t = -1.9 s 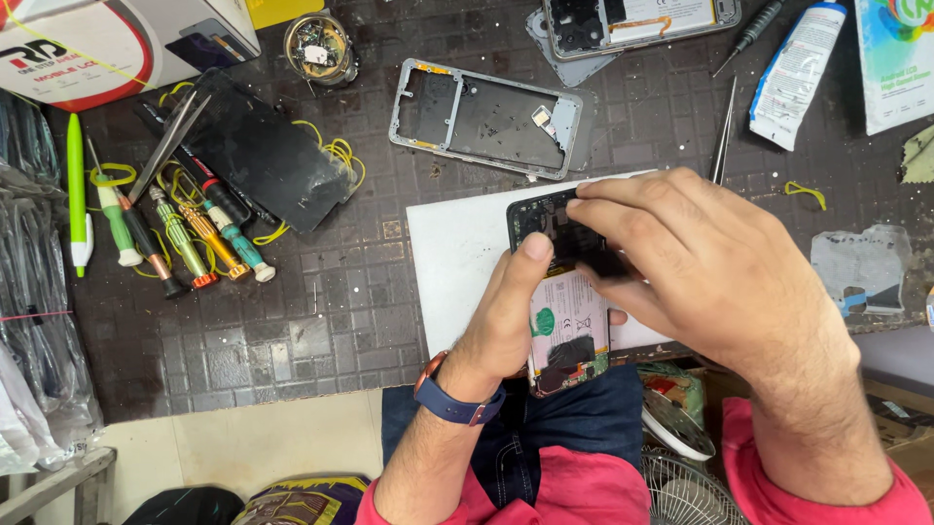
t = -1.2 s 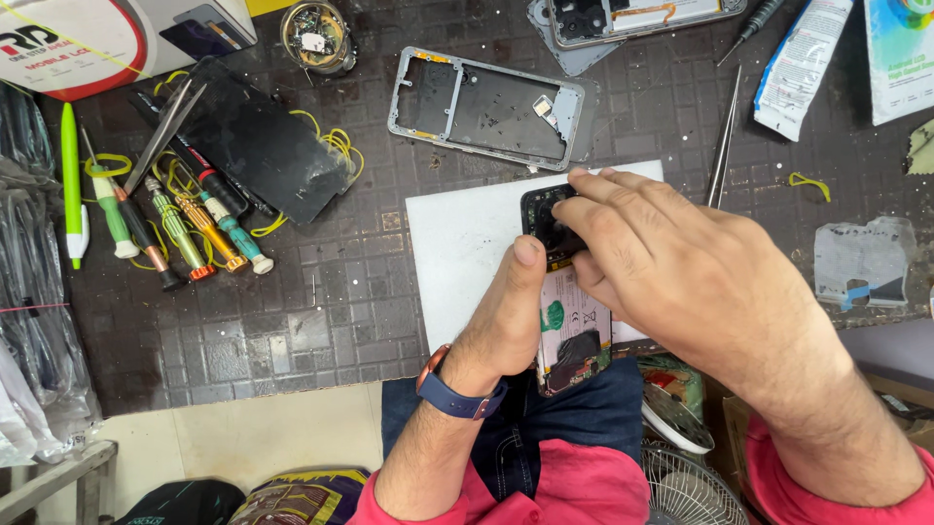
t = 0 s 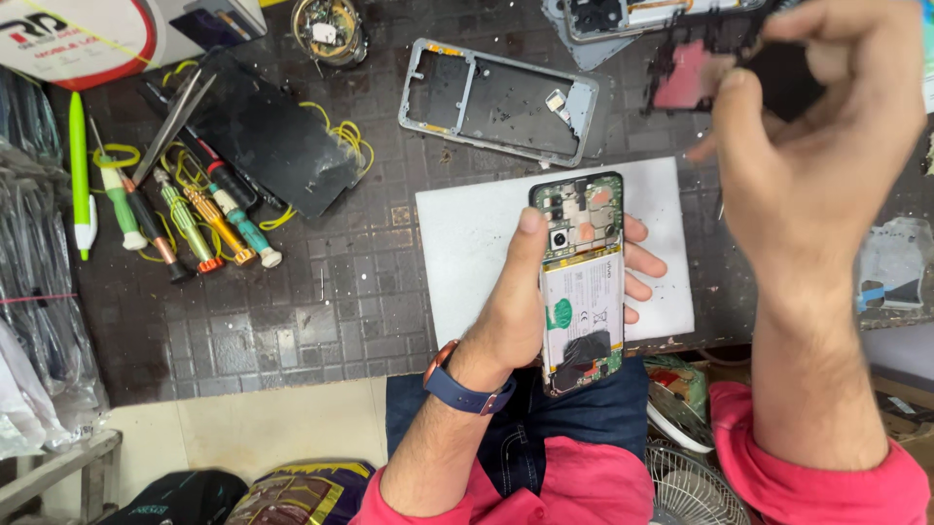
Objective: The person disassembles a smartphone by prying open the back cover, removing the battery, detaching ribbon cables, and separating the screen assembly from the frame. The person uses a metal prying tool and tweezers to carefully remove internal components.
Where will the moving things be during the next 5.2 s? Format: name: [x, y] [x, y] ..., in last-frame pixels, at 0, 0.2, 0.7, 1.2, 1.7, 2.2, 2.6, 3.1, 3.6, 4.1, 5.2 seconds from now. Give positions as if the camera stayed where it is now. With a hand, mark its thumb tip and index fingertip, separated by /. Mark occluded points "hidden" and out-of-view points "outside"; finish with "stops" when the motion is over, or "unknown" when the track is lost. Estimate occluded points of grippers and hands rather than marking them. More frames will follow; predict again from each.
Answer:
opened smartphone: [581, 284] [580, 283] [580, 275] [575, 269] [577, 267] [574, 267] [574, 263] [572, 261] [572, 264] [570, 262] [566, 259]
black motherboard cover: [718, 70] [642, 57] [509, 106] stops
black speaker module: [582, 357] [582, 356] [579, 352] [580, 346] [579, 351] [576, 363] [578, 362] [579, 344] [578, 354] [604, 381] [625, 132]
small green circuit board: [607, 365] [607, 364] [609, 360] [618, 356] hidden hidden hidden [625, 346] hidden hidden [619, 342]
left hand: [518, 209]/[638, 232] [524, 207]/[639, 232] [513, 200]/[640, 229] [502, 188]/[629, 217] [503, 191]/[629, 214] [505, 189]/[629, 213] [498, 183]/[627, 210] [495, 180]/[623, 205] [502, 184]/[624, 210] [501, 183]/[622, 214] [492, 183]/[613, 208]
right hand: [738, 88]/[776, 45] [657, 59]/[687, 8] [657, 68]/[658, 25] [638, 345]/[662, 294] [591, 360]/[611, 334] [603, 353]/[617, 351] [603, 355]/[622, 352] [662, 346]/[697, 324] [586, 355]/[599, 324] [606, 352]/[609, 350] [628, 128]/[643, 116]

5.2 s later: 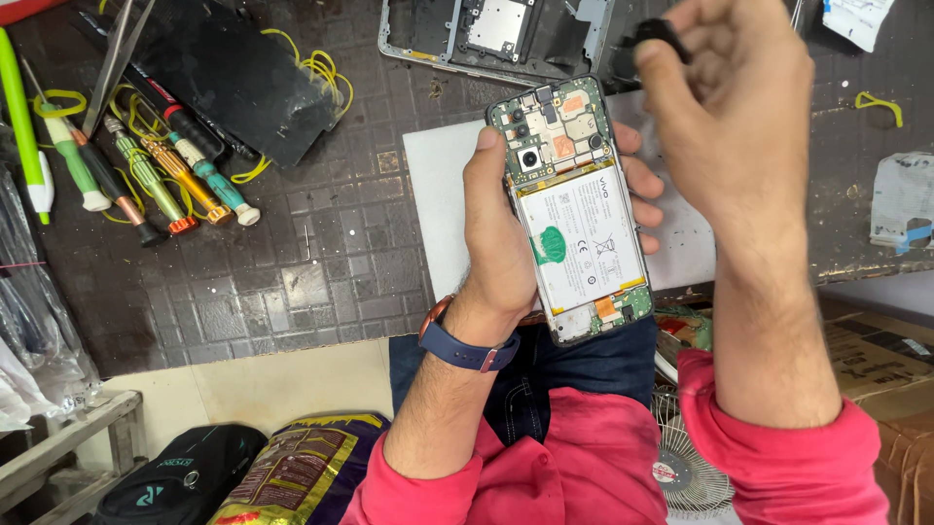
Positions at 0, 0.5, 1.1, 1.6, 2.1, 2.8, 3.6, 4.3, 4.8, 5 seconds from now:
opened smartphone: [571, 211] [567, 211] [572, 213] [584, 216] [582, 216] [576, 209] [574, 212] [594, 202] [654, 227] [617, 217]
black speaker module: [645, 50] [575, 31] stops
small green circuit board: [630, 305] [630, 296] [630, 299] [627, 307] [627, 304] [634, 299] [635, 304] [663, 294] [762, 281] [722, 224]
left hand: [482, 124]/[627, 148] [479, 125]/[623, 146] [486, 129]/[624, 151] [510, 145]/[630, 162] [511, 142]/[629, 157] [490, 127]/[631, 147] [488, 128]/[629, 146] [501, 156]/[616, 114] [350, 239]/[478, 167] [539, 218]/[499, 157]
right hand: [649, 44]/[669, 26] [621, 308]/[643, 190] [612, 320]/[640, 213] [637, 179]/[640, 157] [628, 168]/[637, 148] [619, 326]/[682, 221] [656, 297]/[674, 233] [561, 317]/[662, 229] [664, 302]/[746, 222] [654, 288]/[691, 185]

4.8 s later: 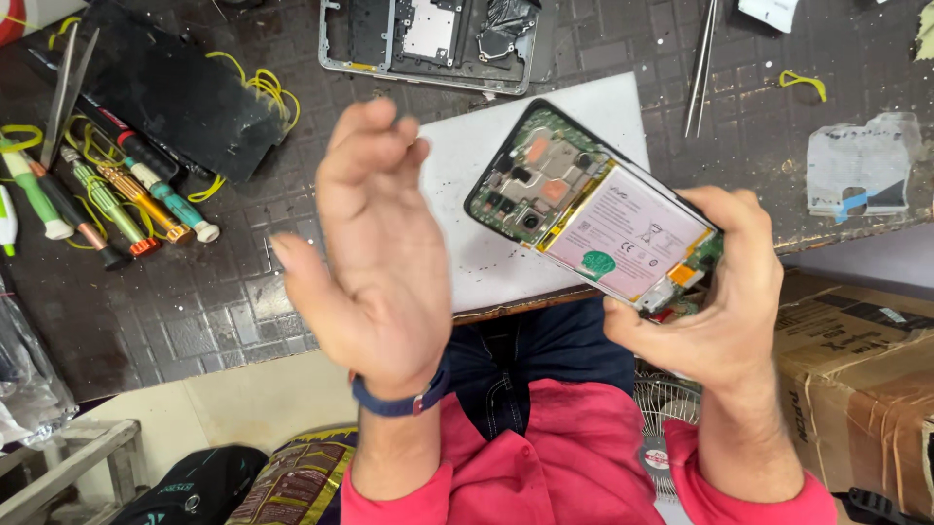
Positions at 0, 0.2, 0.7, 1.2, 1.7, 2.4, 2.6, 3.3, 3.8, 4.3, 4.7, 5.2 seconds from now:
opened smartphone: [598, 213] [563, 206] [531, 223] [522, 222] [523, 223] [518, 225] [515, 232] [518, 236] [521, 241] [526, 237] stops
metal tweezers: [700, 69] [700, 69] [700, 69] [700, 69] [700, 69] [700, 69] [700, 69] [702, 53] [769, 156] [763, 174] [764, 180] [738, 172]
small green circuit board: [703, 257] [663, 204] [609, 207] [606, 198] [604, 196] [602, 202] [596, 201] [601, 202] [612, 208] [612, 202] stops
left hand: [277, 244]/[404, 166] [471, 211]/[431, 155] [529, 258]/[493, 158] [546, 286]/[505, 166] [540, 278]/[503, 173] [537, 277]/[499, 178] [537, 277]/[494, 184] [540, 274]/[489, 191] [552, 286]/[488, 194] [551, 281]/[495, 187] stops
right hand: [616, 285]/[681, 201] [607, 273]/[628, 168] [585, 280]/[562, 172] [654, 201]/[640, 200] [630, 206]/[615, 199] [655, 189]/[647, 179] [707, 159]/[703, 150] [722, 108]/[741, 94] [718, 177]/[730, 166] [698, 187]/[719, 184] [689, 193]/[712, 189] [685, 197]/[691, 195]

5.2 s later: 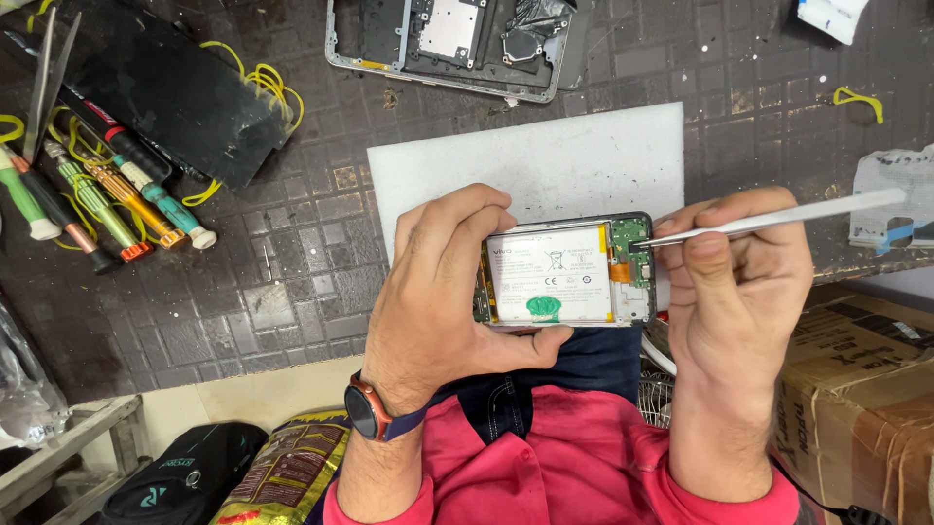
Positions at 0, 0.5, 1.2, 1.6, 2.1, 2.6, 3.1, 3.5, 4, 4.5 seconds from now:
metal tweezers: [773, 219] [775, 231] [768, 198] [767, 196] [779, 221] [754, 207] [775, 216] [784, 215] stops
small green circuit board: [633, 242] [629, 234] [618, 227] [620, 226] [630, 236] [630, 246] [627, 244] [625, 235] [621, 226] [612, 217]
left hand: [558, 321]/[500, 215] [561, 314]/[503, 216] [568, 319]/[550, 205] [625, 309]/[618, 192] [623, 312]/[630, 208] [635, 324]/[629, 220] [631, 285]/[615, 229] [635, 299]/[616, 207] [628, 275]/[612, 197] [622, 262]/[601, 183]
right hand: [708, 233]/[714, 228] [702, 236]/[720, 229] [693, 212]/[696, 204] [689, 212]/[696, 205] [690, 229]/[706, 222] [703, 229]/[703, 223] [722, 229]/[723, 220] [712, 218]/[724, 213] [704, 220]/[715, 214] [719, 213]/[725, 208]

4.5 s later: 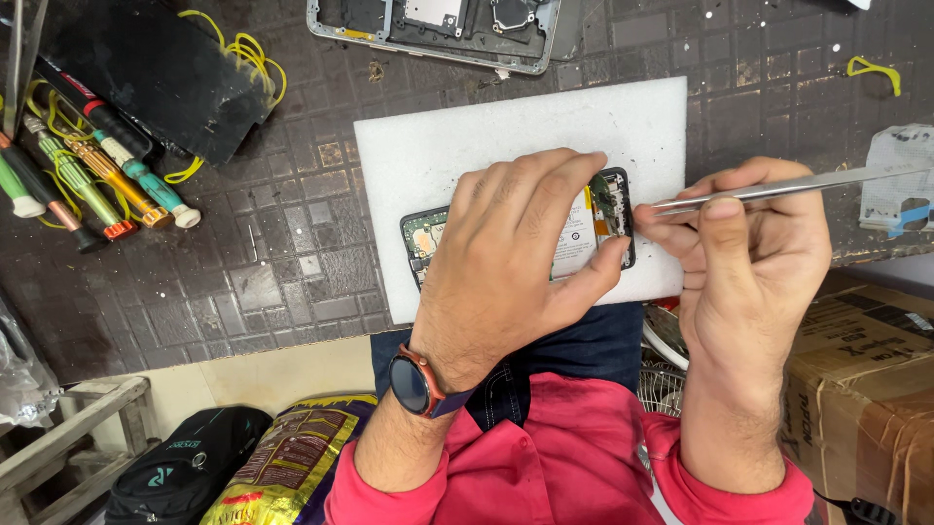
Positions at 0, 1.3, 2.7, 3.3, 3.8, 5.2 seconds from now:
metal tweezers: [785, 187] [786, 189] [669, 92] stops
small green circuit board: [604, 197] [622, 179] [583, 134] [554, 127] stops
left hand: [615, 245]/[591, 160] [610, 187]/[608, 138] [580, 157]/[568, 111] [541, 200]/[494, 118] [472, 234]/[436, 188] [472, 252]/[437, 198]
right hand: [720, 193]/[728, 189] [712, 190]/[728, 187] [697, 155]/[738, 121] [587, 191]/[609, 168] [619, 202]/[608, 180] [639, 192]/[619, 170]

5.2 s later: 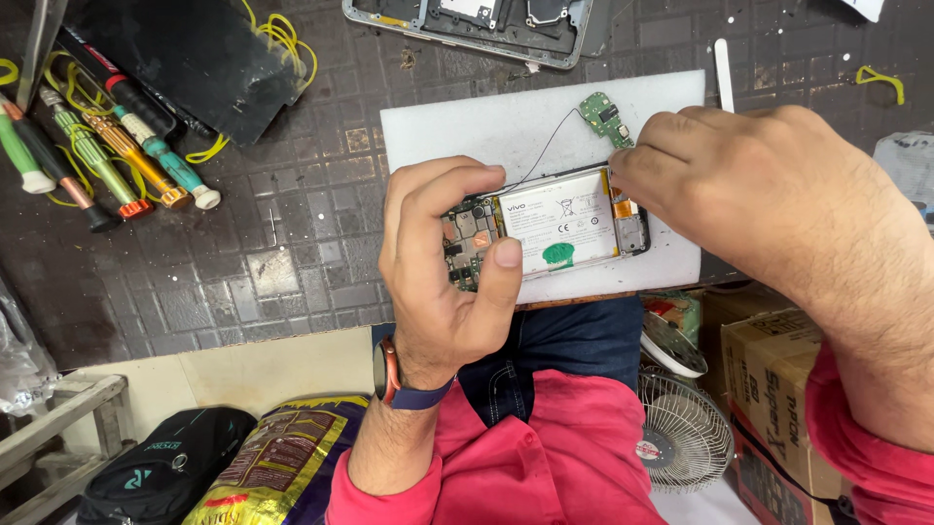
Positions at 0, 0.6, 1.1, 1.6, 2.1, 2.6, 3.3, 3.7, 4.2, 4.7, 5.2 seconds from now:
opened smartphone: [543, 225] [544, 223] [541, 226] [538, 227] [527, 233] [524, 222] [616, 141] [618, 179] [605, 178] [591, 177] [572, 184]
left hand: [515, 233]/[481, 182] [517, 240]/[481, 175] [513, 235]/[476, 181] [469, 236]/[449, 190] [315, 298]/[366, 216] [314, 402]/[321, 332] [503, 197]/[458, 99] [532, 110]/[711, 140] [544, 84]/[711, 151] [496, 120]/[671, 150] [475, 108]/[652, 148]
right hand: [660, 189]/[642, 168] [658, 189]/[650, 165] [644, 170]/[638, 145] [623, 203]/[618, 163] [544, 295]/[510, 190] [550, 246]/[512, 184] [591, 200]/[593, 166] [589, 215]/[590, 194] [645, 208]/[733, 190] [675, 139]/[683, 85] [654, 171]/[639, 132]

